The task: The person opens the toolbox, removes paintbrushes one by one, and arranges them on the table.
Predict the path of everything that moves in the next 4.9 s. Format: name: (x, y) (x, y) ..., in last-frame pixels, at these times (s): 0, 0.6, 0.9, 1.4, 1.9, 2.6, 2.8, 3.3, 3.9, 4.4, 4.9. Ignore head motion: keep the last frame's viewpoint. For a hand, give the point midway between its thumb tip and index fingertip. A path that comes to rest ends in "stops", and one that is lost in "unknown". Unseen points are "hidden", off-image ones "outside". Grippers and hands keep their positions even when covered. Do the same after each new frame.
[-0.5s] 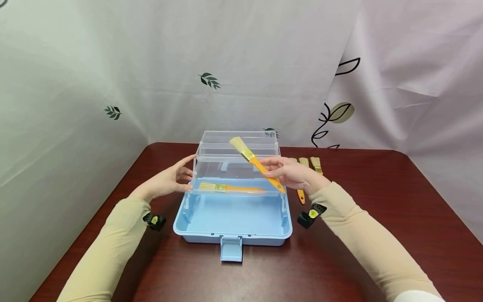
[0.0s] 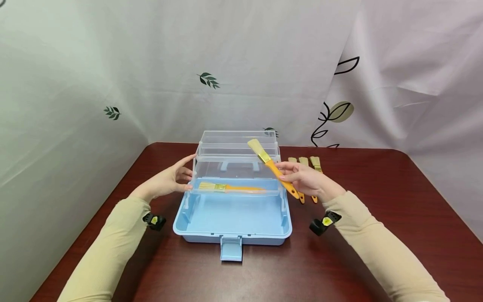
paintbrush with orange handle: (273, 168) (301, 171) (323, 169) (340, 171) (340, 176) (334, 178) stops
right hand: (273, 173) (298, 175) (316, 172) (331, 171) (335, 178) (332, 182) (333, 182) (335, 180) (331, 173) (316, 167) (287, 158)

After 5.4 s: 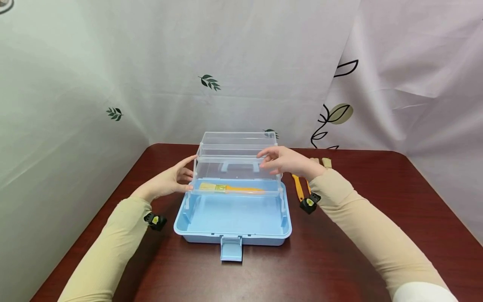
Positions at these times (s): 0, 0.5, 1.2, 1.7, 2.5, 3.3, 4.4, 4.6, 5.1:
paintbrush with orange handle: (232, 189) (232, 189) (232, 189) (232, 189) (232, 188) (234, 187) (251, 156) (261, 157) (303, 159)
right hand: (256, 164) (238, 173) (232, 183) (232, 186) (232, 188) (234, 188) (249, 158) (259, 159) (303, 160)

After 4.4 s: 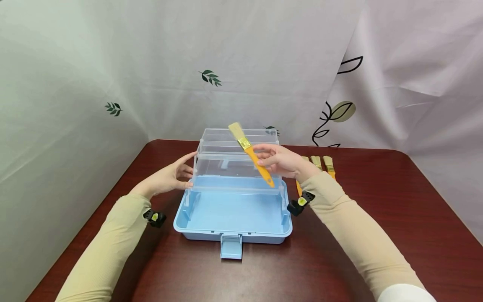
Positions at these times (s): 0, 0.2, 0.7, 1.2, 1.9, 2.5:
paintbrush with orange handle: (251, 154) (262, 155) (305, 158) (326, 167) (350, 177) (346, 178)
right hand: (250, 156) (260, 157) (304, 159) unknown

